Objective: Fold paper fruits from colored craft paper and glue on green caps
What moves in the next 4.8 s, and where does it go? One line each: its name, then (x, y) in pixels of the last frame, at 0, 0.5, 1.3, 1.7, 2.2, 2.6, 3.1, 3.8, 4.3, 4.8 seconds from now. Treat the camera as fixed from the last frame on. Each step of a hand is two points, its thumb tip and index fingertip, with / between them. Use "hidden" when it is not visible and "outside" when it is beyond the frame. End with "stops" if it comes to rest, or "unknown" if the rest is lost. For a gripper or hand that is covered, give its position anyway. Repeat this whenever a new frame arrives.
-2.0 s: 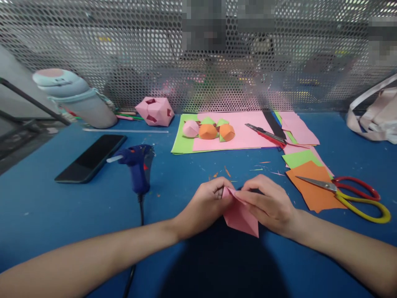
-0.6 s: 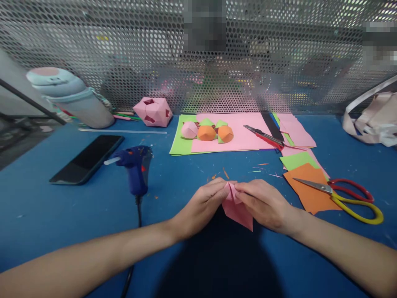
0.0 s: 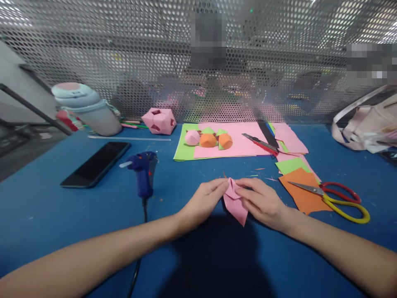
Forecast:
pink folded origami paper: (235, 201) (230, 193) (230, 196) (232, 196) (233, 196) (234, 198) (234, 199) (235, 199) (236, 200) (236, 204)
left hand: (230, 184)/(239, 184) (226, 175)/(233, 182) (228, 178)/(235, 180) (228, 179)/(235, 179) (229, 181)/(235, 182) (230, 183)/(234, 184) (231, 185)/(231, 187) (231, 185)/(235, 186) (232, 185)/(233, 188) (232, 188)/(233, 191)
right hand: (247, 199)/(234, 192) (240, 189)/(228, 183) (240, 187)/(231, 182) (235, 182)/(235, 184) (236, 182)/(236, 186) (236, 183)/(237, 187) (235, 186)/(237, 191) (237, 184)/(238, 189) (235, 185)/(230, 187) (235, 188)/(229, 188)

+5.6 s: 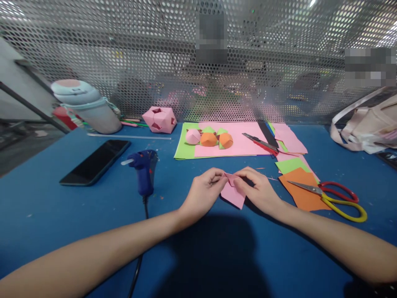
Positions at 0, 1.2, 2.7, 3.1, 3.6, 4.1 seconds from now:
left hand: (228, 179)/(229, 179) (229, 181)/(224, 184) (234, 186)/(232, 184) (230, 181)/(234, 187) (226, 176)/(236, 180) (233, 183)/(235, 177)
right hand: (237, 181)/(231, 178) (237, 181)/(232, 182) (239, 182)/(237, 182) (242, 185)/(237, 186) (242, 187)/(233, 185) (243, 186)/(232, 184)

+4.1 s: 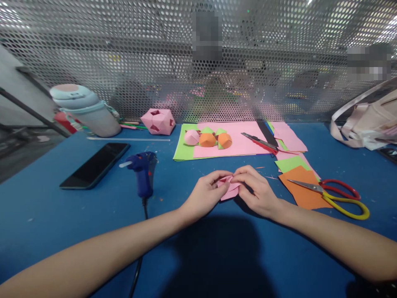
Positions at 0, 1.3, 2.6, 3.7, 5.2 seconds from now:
left hand: (232, 183)/(234, 177) (228, 177)/(233, 184) (229, 178)/(233, 179) (227, 175)/(232, 175) (230, 181)/(234, 181)

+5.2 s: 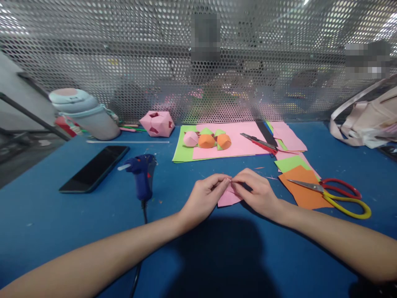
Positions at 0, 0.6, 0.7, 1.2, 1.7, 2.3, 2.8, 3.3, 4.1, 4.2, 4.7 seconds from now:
left hand: (229, 182)/(234, 182) (227, 179)/(231, 182) (227, 180)/(230, 183) (228, 181)/(232, 185) (230, 184)/(233, 187) (229, 182)/(224, 185) (230, 181)/(231, 180) (228, 177)/(234, 177) (229, 178)/(231, 180) (227, 177)/(228, 180) (227, 177)/(232, 176)

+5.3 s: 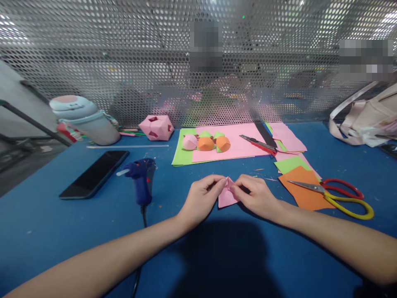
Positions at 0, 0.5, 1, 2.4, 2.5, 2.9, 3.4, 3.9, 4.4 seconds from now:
pink folded origami paper: (227, 193) (228, 198) (230, 198) (230, 200) (230, 201) (227, 196) (229, 193) stops

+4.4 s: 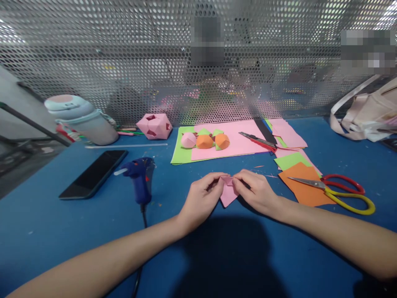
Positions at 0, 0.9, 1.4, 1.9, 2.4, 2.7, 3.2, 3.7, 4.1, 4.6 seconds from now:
pink folded origami paper: (228, 190) (228, 192) (229, 191) (231, 193) (228, 188) (226, 185) (222, 181) (225, 186) (224, 190) (225, 191)
left hand: (225, 180)/(229, 177) (229, 183)/(230, 184) (226, 179)/(231, 180) (230, 183)/(231, 187) (228, 181)/(220, 186) (226, 179)/(217, 185) (221, 177)/(218, 175) (224, 174)/(230, 175) (223, 175)/(227, 181) (226, 178)/(231, 185)
right hand: (236, 182)/(232, 187) (236, 180)/(236, 190) (236, 180)/(239, 190) (235, 182)/(239, 193) (235, 181)/(240, 190) (231, 183)/(232, 185) (233, 181)/(231, 180) (234, 179)/(230, 183) (232, 182)/(226, 178) (231, 183)/(228, 182)

